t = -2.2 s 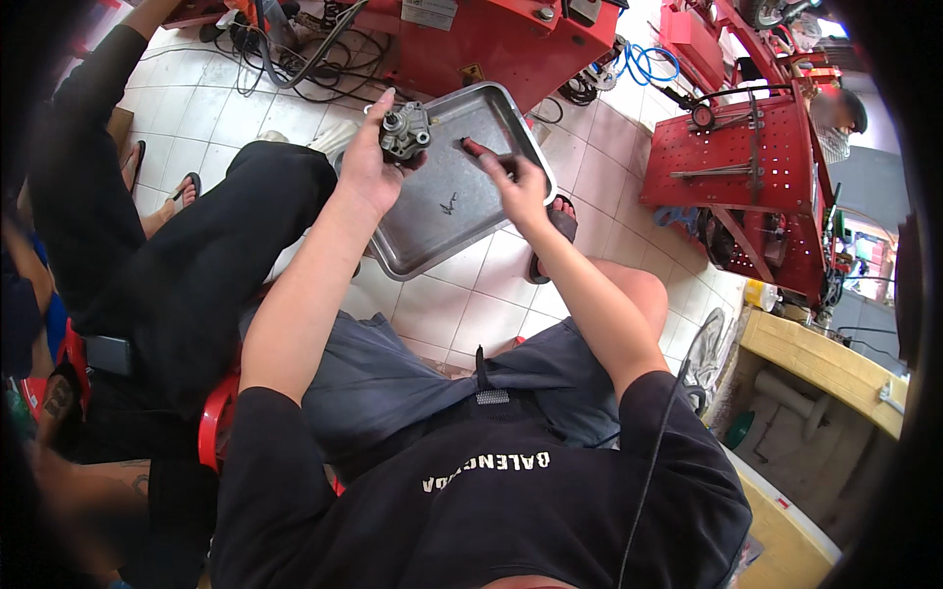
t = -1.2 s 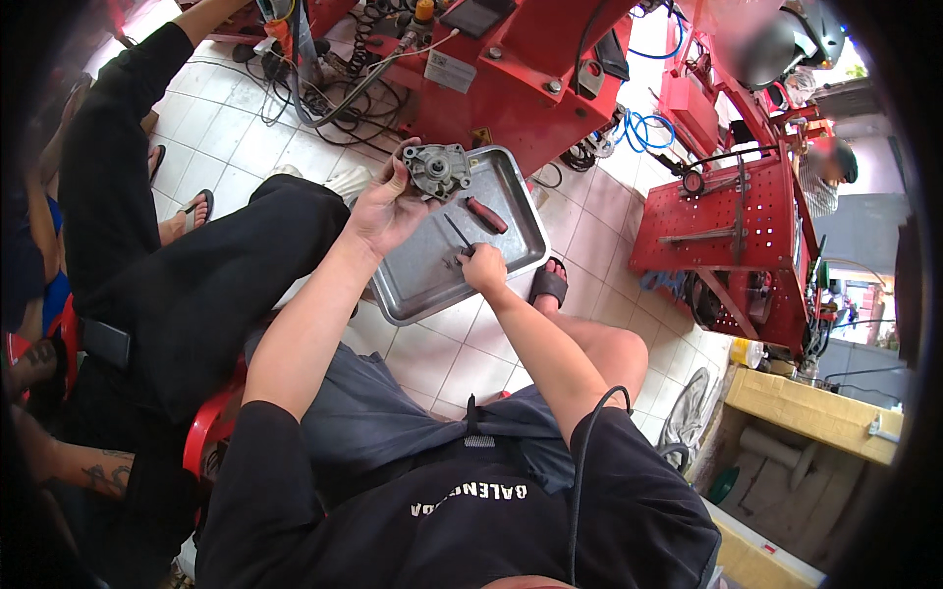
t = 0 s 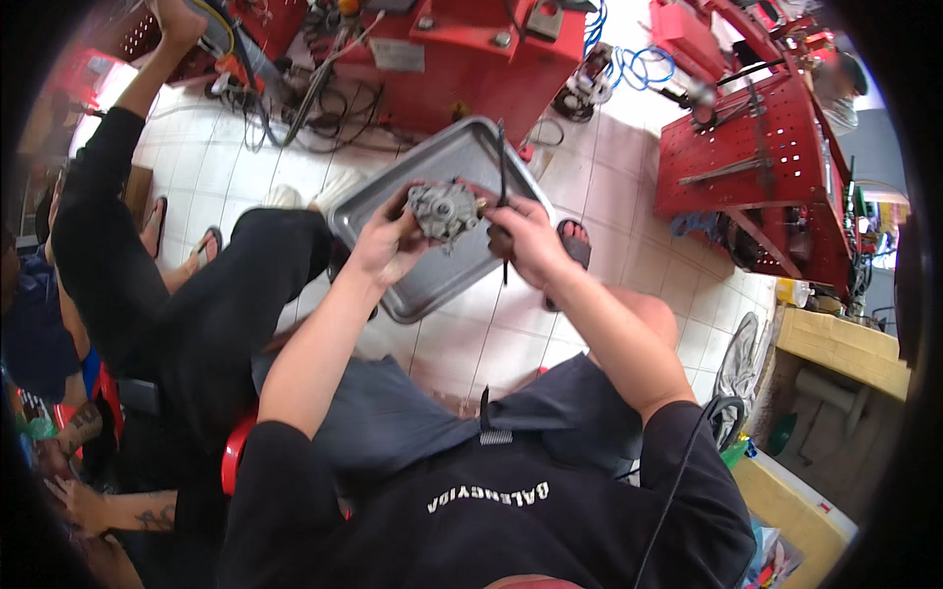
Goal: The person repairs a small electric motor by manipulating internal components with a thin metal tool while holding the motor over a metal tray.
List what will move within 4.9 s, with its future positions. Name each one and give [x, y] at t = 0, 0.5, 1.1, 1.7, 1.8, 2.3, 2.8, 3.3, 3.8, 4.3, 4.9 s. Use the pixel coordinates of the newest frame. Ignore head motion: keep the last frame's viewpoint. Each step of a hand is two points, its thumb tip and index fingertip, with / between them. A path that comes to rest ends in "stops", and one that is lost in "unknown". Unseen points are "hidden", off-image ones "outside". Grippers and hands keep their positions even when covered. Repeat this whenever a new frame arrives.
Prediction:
small metal electric motor: [443, 211] [440, 211] [462, 222] [428, 191] [422, 195] [425, 228] [445, 220] [453, 222] [447, 214] [417, 203] [414, 220]
long thin black screwdriver shaft: [504, 203] [495, 212] [499, 203] [480, 258] [481, 261] [493, 275] [490, 247] [495, 245] [496, 242] [540, 185] [542, 180]
left hand: [411, 210]/[422, 185] [411, 205]/[425, 180] [414, 190]/[471, 204] [379, 178]/[419, 178] [371, 174]/[415, 178] [371, 178]/[423, 195] [395, 197]/[429, 196] [409, 205]/[435, 199] [387, 189]/[435, 191] [378, 177]/[429, 183] [383, 186]/[428, 196]
right hand: [488, 218]/[474, 197] [463, 216]/[465, 194] [468, 231]/[478, 218] [468, 249]/[455, 233] [478, 246]/[460, 237] [449, 283]/[446, 269] [445, 262]/[447, 254] [441, 259]/[446, 254] [468, 249]/[462, 242] [531, 188]/[498, 189] [527, 176]/[519, 155]

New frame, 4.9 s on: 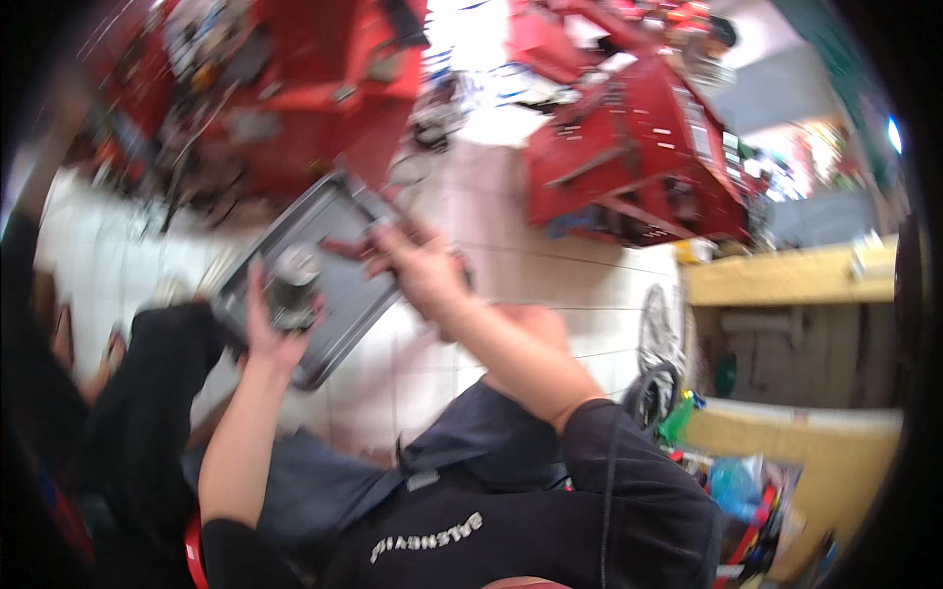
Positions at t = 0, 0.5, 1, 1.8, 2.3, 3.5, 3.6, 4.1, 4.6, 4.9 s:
small metal electric motor: [293, 287] [279, 280] [314, 275] [327, 282] [332, 285] [337, 290] [338, 292] [345, 296] stops
long thin black screwdriver shaft: [400, 226] [401, 221] [399, 258] [399, 266] [401, 268] [403, 267] [399, 274] [392, 272] [391, 271] [400, 273]
left hand: [259, 259]/[303, 261] [248, 262]/[288, 259] [262, 253]/[306, 258] [275, 257]/[317, 264] [286, 259]/[322, 268] [291, 260]/[332, 274] [293, 263]/[333, 276] [298, 266]/[343, 275] [296, 266]/[342, 275] [299, 266]/[348, 279]
right hand: [387, 225]/[379, 204] [373, 240]/[361, 239] [389, 270]/[388, 239] [380, 281]/[378, 258] [378, 286]/[379, 270] [382, 276]/[370, 249] [380, 277]/[368, 236] [389, 273]/[379, 226] [394, 269]/[380, 221] [395, 269]/[379, 245]

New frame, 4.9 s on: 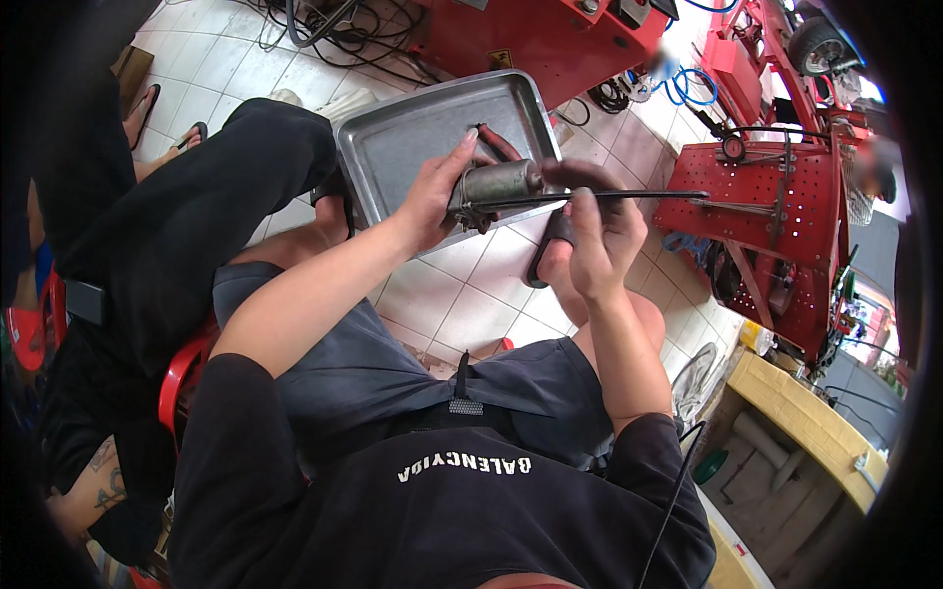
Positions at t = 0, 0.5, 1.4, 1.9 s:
left hand: [464, 130]/[502, 172] [462, 132]/[496, 168] [448, 127]/[486, 160] [452, 120]/[491, 154]
right hand: [587, 187]/[576, 155] [590, 203]/[596, 142] [552, 197]/[562, 139] [547, 190]/[560, 146]

